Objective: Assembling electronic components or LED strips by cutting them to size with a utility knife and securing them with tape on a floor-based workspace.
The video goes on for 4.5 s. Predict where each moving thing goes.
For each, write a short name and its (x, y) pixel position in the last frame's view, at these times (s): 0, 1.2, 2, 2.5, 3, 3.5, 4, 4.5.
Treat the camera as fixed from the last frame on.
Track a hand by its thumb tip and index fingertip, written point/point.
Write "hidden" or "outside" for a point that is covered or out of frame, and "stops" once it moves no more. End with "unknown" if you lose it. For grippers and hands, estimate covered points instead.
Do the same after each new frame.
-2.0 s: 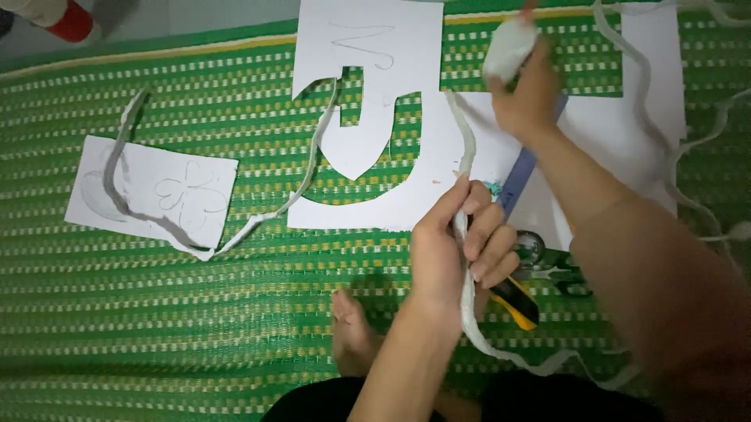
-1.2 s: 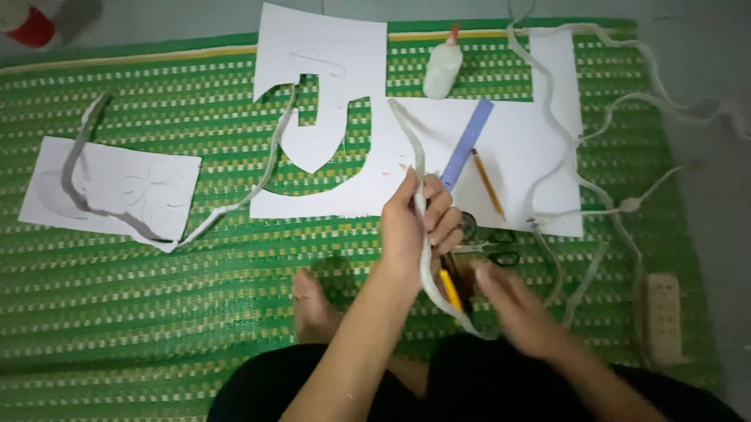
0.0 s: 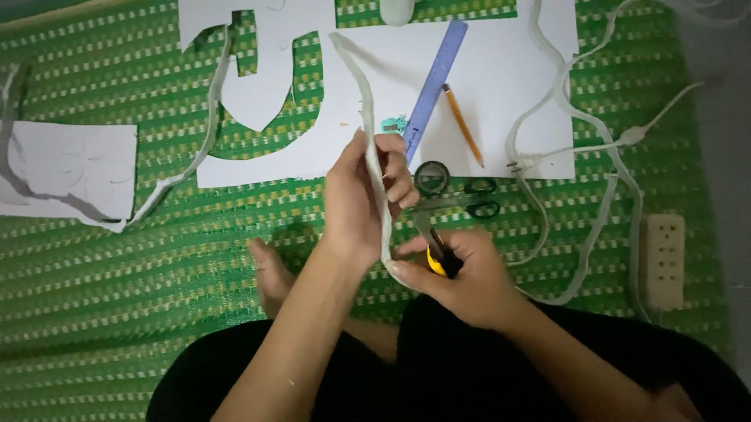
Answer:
white LED strip: (386, 246) (384, 256) (383, 258) (381, 257) (383, 258) (381, 251) (407, 199) (381, 210)
yellow utility knife: (439, 257) (436, 257) (436, 248) (463, 201) (467, 230) stops
left hand: (357, 130)/(398, 143) (389, 140)/(394, 169) (388, 137)/(390, 168) (373, 127)/(397, 146) (382, 130)/(406, 145) (400, 132)/(403, 159) (370, 106)/(378, 149) (234, 93)/(289, 100)
right hand: (398, 276)/(407, 256) (396, 262)/(448, 267) (394, 255)/(458, 264) (464, 210)/(470, 214) (402, 244)/(396, 243) (381, 272)/(385, 267) (433, 224)/(440, 219) (448, 242)/(453, 235)

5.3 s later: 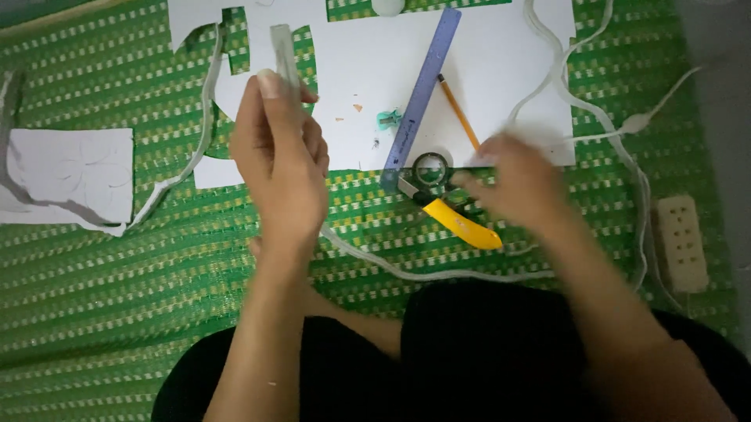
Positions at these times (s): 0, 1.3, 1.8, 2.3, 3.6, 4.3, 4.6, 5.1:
white LED strip: (381, 265) (402, 277) (412, 281) (410, 278) (432, 279) stops
short white power cord with plug: (635, 123) (660, 109) (620, 116) (626, 103) hidden hidden (490, 151) (582, 82)
left hand: (269, 87)/(316, 106) (342, 101)/(376, 125) (356, 107)/(359, 55) (374, 125)/(376, 83) (412, 141)/(420, 134) (372, 118)/(400, 106) (345, 107)/(381, 109) (349, 108)/(382, 123)
right hand: (461, 181)/(485, 160) (534, 138)/(542, 145) (503, 123)/(513, 115) (530, 107)/(546, 95) (448, 191)/(453, 114) (460, 150)/(467, 143) (484, 166)/(484, 155) (543, 87)/(545, 93)

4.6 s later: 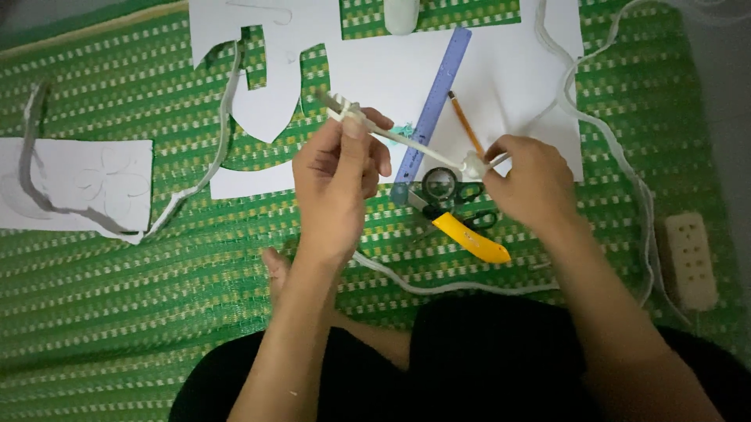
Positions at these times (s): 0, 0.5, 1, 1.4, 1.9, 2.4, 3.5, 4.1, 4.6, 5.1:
white LED strip: (434, 291) (436, 289) (406, 285) (405, 288) (404, 286) (379, 278) (336, 239) (382, 169) (388, 184) (312, 222)
short white power cord with plug: (473, 165) (545, 108) (494, 88) (533, 100) (506, 93) (545, 90) (511, 98) (492, 118) (474, 141) (445, 181)
left hand: (353, 119)/(389, 121) (358, 120)/(390, 134) (437, 178)/(444, 183) (430, 201)/(451, 171) (436, 202)/(421, 161) (467, 283)/(472, 254) (436, 223)/(425, 245) (381, 177)/(382, 196) (407, 203)/(385, 199) (441, 178)/(412, 128)
right hand: (493, 175)/(493, 164) (551, 98)/(554, 104) (471, 138)/(456, 190) (458, 149)/(462, 188) (447, 162)/(461, 191) (472, 137)/(473, 171) (496, 163)/(531, 204) (512, 198)/(519, 215) (504, 192)/(538, 203) (467, 206)/(475, 209)

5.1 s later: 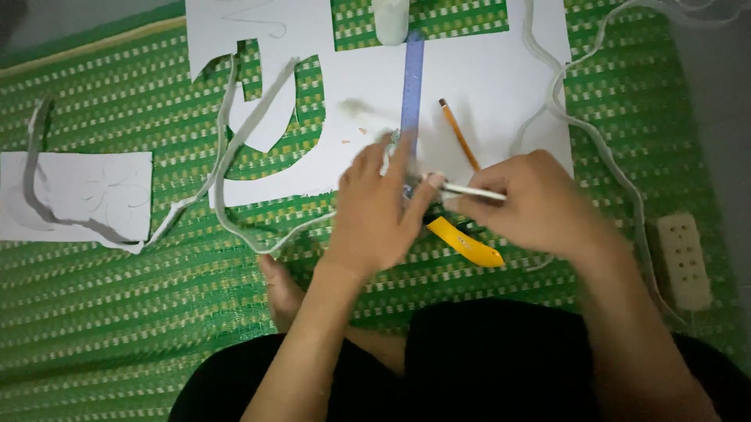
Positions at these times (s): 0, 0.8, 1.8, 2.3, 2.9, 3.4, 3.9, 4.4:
white LED strip: (307, 224) (307, 227) (316, 225) (323, 232) (329, 243) (328, 265) (328, 264) (378, 286)
short white power cord with plug: (440, 184) (435, 182) (443, 150) (453, 150) (442, 119) (414, 137) (414, 138) (412, 150)
left hand: (436, 181)/(407, 131) (444, 178)/(431, 172) (451, 197)/(441, 184) (460, 239)/(453, 240) (507, 277)/(481, 210) (468, 196)/(436, 150) (445, 179)/(410, 133) (404, 156)/(380, 127)
right hand: (461, 209)/(470, 212) (467, 203)/(467, 200) (492, 153)/(499, 173) (498, 181)/(512, 173) (496, 171)/(492, 146) (493, 184)/(467, 160) (491, 193)/(469, 167) (495, 194)/(474, 165)

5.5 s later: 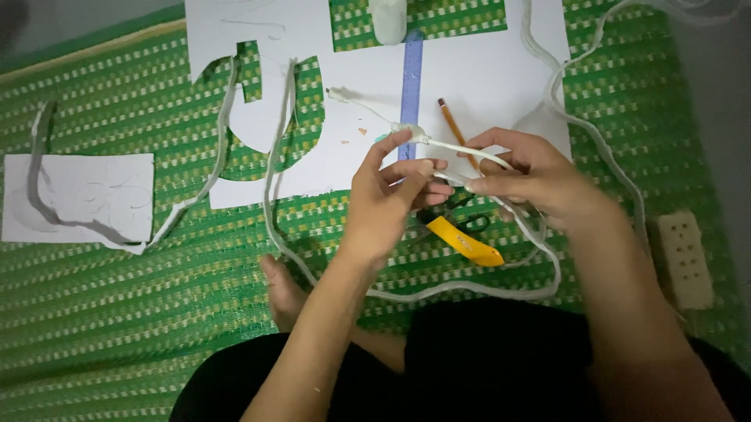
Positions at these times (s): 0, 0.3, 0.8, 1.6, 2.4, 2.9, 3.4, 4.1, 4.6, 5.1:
white LED strip: (381, 295) (381, 295) (398, 307) (406, 354) (254, 391) (226, 323) (177, 377) outside outside outside
short white power cord with plug: (411, 134) (404, 132) (403, 175) (399, 261) (448, 348) (458, 266) (438, 298) (532, 401) outside outside
left hand: (424, 167)/(407, 135) (423, 164)/(414, 147) (433, 204)/(430, 180) (391, 256)/(417, 268) (367, 328)/(387, 346) (371, 304)/(372, 295) (357, 354)/(376, 325) outside outside outside
right hand: (473, 188)/(465, 160) (468, 188)/(461, 154) (441, 226)/(448, 186) (490, 243)/(479, 238) (441, 367)/(528, 353) (435, 287)/(519, 265) (422, 329)/(496, 273) (485, 352)/(535, 392) (562, 416)/(495, 390) outside

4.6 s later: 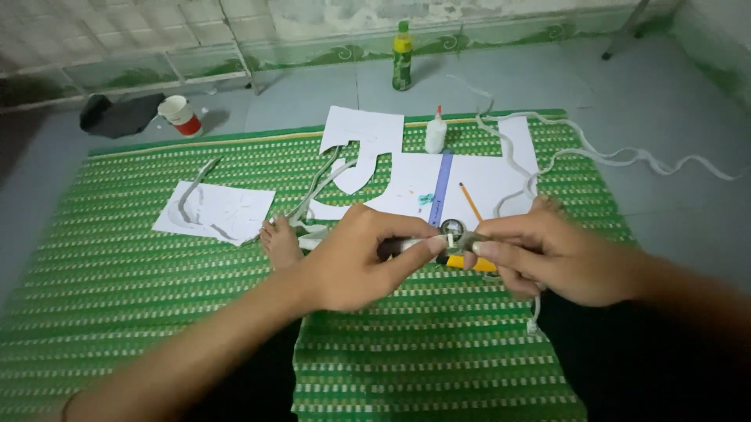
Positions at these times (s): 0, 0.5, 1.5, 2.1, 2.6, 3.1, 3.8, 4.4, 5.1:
short white power cord with plug: (528, 281) (536, 292) (538, 287) (536, 285) (538, 287) (536, 289) (530, 289) (527, 291) (516, 292)
left hand: (433, 247)/(440, 257) (437, 256)/(443, 268) (423, 241)/(447, 242) (424, 240)/(446, 239) (424, 242)/(445, 244) (426, 242)/(446, 246) stops
right hand: (490, 250)/(466, 265) (485, 259)/(468, 280) (485, 246)/(455, 258) (477, 234)/(461, 266) (479, 245)/(455, 264) (470, 248)/(454, 274) (472, 246)/(455, 268) (467, 245)/(452, 273) (466, 243)/(456, 282)

